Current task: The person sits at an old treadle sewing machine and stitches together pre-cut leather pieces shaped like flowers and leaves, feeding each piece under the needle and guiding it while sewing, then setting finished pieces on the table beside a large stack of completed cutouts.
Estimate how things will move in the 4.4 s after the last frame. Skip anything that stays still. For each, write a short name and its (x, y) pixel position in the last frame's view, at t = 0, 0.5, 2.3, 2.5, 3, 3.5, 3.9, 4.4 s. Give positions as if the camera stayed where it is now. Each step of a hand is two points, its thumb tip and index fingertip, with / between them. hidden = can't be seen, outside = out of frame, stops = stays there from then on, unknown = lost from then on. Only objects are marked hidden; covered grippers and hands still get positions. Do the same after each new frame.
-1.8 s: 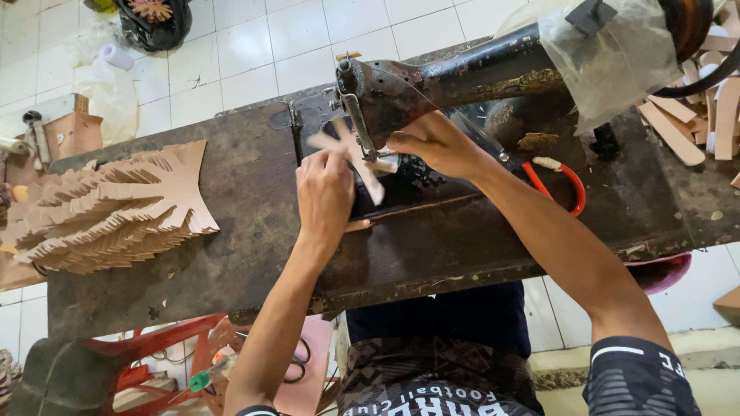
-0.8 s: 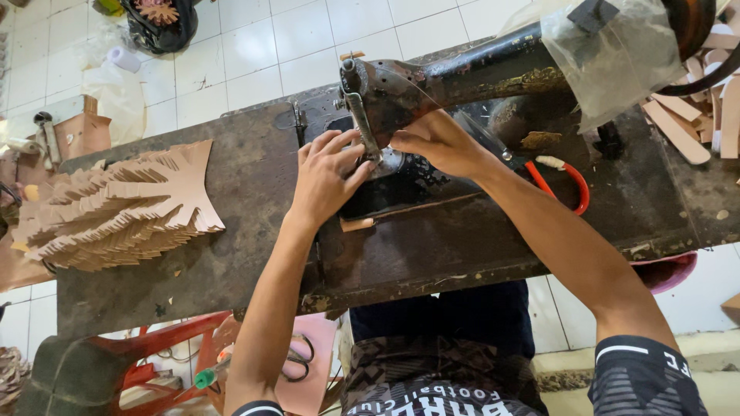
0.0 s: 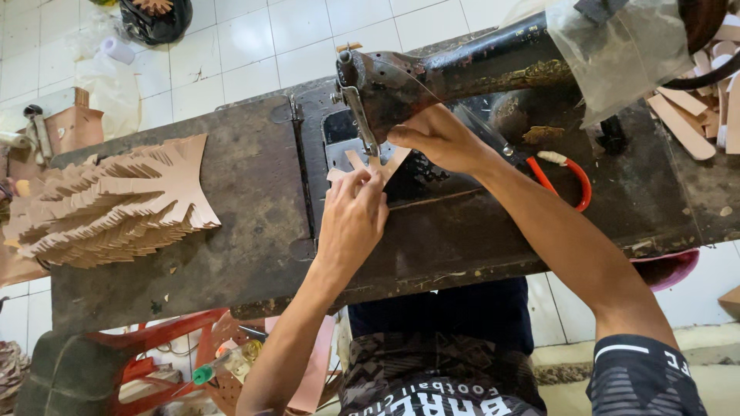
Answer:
tan flower-shaped leather cutout: (370, 176) (363, 160) (337, 93) stops
tan flower-shaped leather cutout: (180, 183) (180, 183) (180, 183) (182, 187) (181, 181) (196, 175) (192, 168) (194, 178)
left hand: (383, 199)/(380, 176) (371, 193)/(371, 169) (286, 152)/(260, 131) (201, 144)/(186, 131) (193, 155)/(182, 130) (186, 155)/(170, 128) (212, 168)/(196, 126) (154, 132)/(146, 119)
right hand: (392, 138)/(386, 127) (389, 140)/(379, 123) (640, 46)/(662, 30) (428, 224)/(431, 172) (408, 226)/(406, 189) stops

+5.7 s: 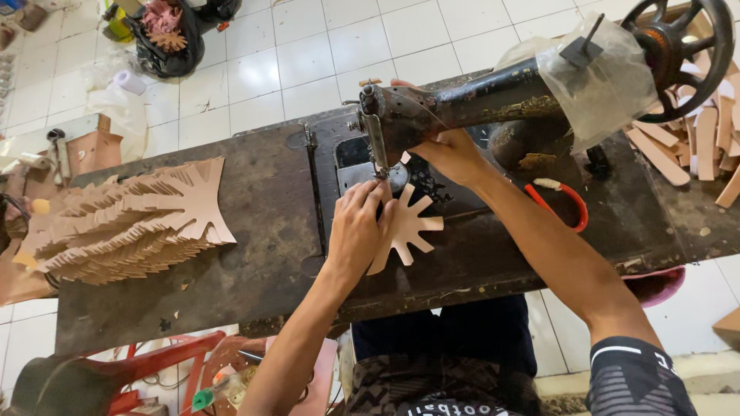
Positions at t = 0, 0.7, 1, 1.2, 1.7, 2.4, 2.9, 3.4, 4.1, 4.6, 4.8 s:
tan flower-shaped leather cutout: (405, 156) (405, 156) (419, 149) (426, 147) (426, 147) (416, 142) (301, 98) (285, 107) (307, 102) (317, 65) (316, 62)
tan flower-shaped leather cutout: (401, 224) (401, 217) (403, 213) (403, 213) (396, 204) stops
red-handled scissors: (531, 188) (531, 188) (531, 188) (531, 188) (515, 198) (448, 186) (479, 167) (487, 165) stops
left hand: (392, 204)/(380, 186) (393, 197)/(386, 187) (393, 195)/(388, 188) (394, 197)/(386, 189) (373, 144)/(375, 153) (374, 136)/(375, 142) (328, 108)/(310, 94) (318, 108)/(323, 97) (327, 111)/(336, 107) (349, 103)/(326, 84) (357, 115)/(348, 99)
right hand: (399, 146)/(396, 89) (406, 151)/(418, 163) (408, 151)/(408, 144) (446, 175)/(440, 151) (523, 224)/(531, 178) (444, 204)/(451, 178) (467, 188)/(473, 154) (473, 185)/(482, 149) (485, 190)/(498, 156) stops

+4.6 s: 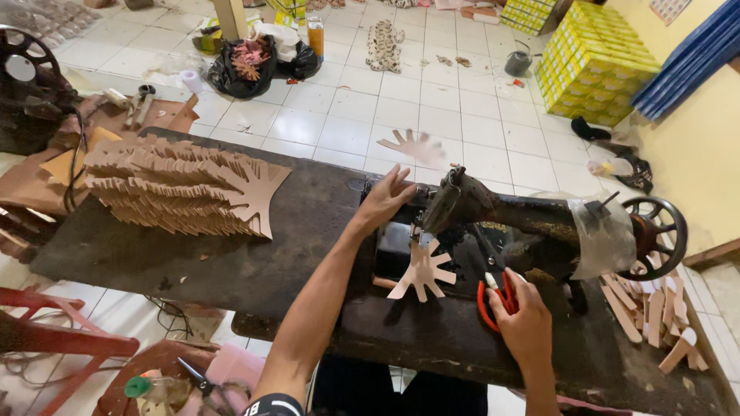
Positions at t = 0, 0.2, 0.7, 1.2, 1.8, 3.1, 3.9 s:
tan flower-shaped leather cutout: (421, 269) (421, 269) (423, 270) (425, 266) (420, 258) (413, 235) (398, 221)
red-handled scissors: (494, 276) (494, 279) (507, 297) (515, 301) stops
left hand: (420, 182)/(403, 163) (415, 194)/(410, 180) (419, 264)/(418, 247) (428, 284)/(435, 262) (434, 279)/(433, 262) (409, 250)/(413, 231) (409, 255)/(404, 234)
right hand: (490, 290)/(509, 269) (491, 291)/(509, 269) (501, 295)/(518, 276) (443, 234)/(440, 235) (444, 244)/(441, 244) (441, 240)/(435, 241) (437, 241)/(437, 251)

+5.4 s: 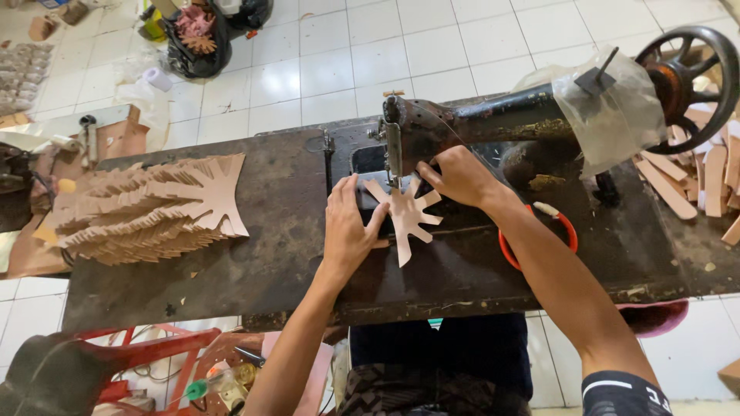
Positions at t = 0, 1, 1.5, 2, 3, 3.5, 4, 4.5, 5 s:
tan flower-shaped leather cutout: (404, 214) (406, 206) (406, 206) (408, 208) (401, 201) (404, 199) (399, 190) (386, 180) (384, 169)
left hand: (384, 206)/(356, 176) (388, 204)/(359, 175) (387, 203)/(357, 174) (403, 215)/(390, 197) (409, 231)/(420, 203) (419, 231)/(422, 202) (419, 219)/(412, 205) (371, 205)/(374, 182) (398, 197)/(387, 172)

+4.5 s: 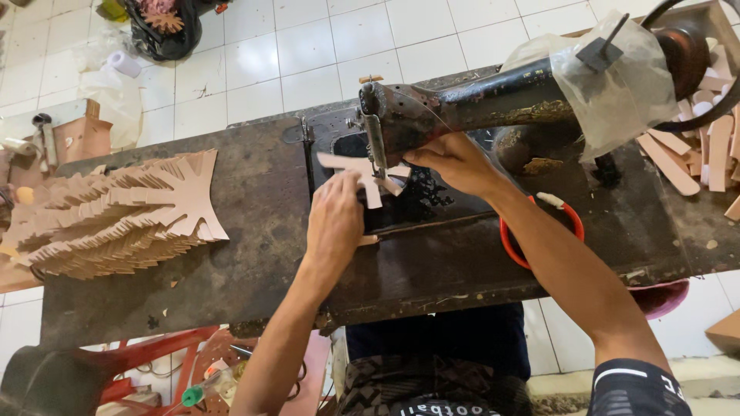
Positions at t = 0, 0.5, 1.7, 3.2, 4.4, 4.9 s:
tan flower-shaped leather cutout: (370, 173) (367, 162) (377, 208) (367, 182) (353, 166) (372, 215)
left hand: (355, 201)/(357, 176) (384, 191)/(371, 164) (402, 226)/(388, 200) (366, 197)/(360, 174) (379, 205)/(362, 177) (403, 227)/(382, 202)
right hand: (411, 159)/(411, 164) (408, 158)/(408, 164) (405, 163)/(408, 172) (404, 163)/(394, 157) stops

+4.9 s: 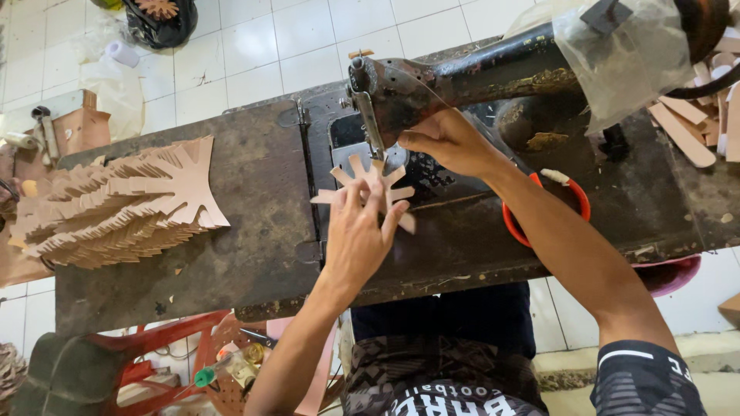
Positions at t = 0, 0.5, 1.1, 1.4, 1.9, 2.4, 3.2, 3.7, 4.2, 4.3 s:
tan flower-shaped leather cutout: (370, 194) (382, 192) (374, 173) (366, 159) (369, 158) (365, 153) (381, 187) (384, 177) (372, 164) (365, 159)
left hand: (402, 206)/(380, 181) (401, 210)/(408, 191) (414, 200)/(402, 190) (379, 196)/(371, 184) (384, 170)/(369, 142) (378, 167)/(376, 149) (405, 211)/(386, 187) (379, 208)/(385, 181) (352, 179)/(357, 168) (347, 166)/(346, 158)
right hand: (402, 143)/(391, 132) (402, 147)/(406, 144) (401, 143)/(397, 141) (403, 145)/(408, 150) (402, 144)/(387, 125) (400, 145)/(388, 130) (400, 146)/(388, 125) stops

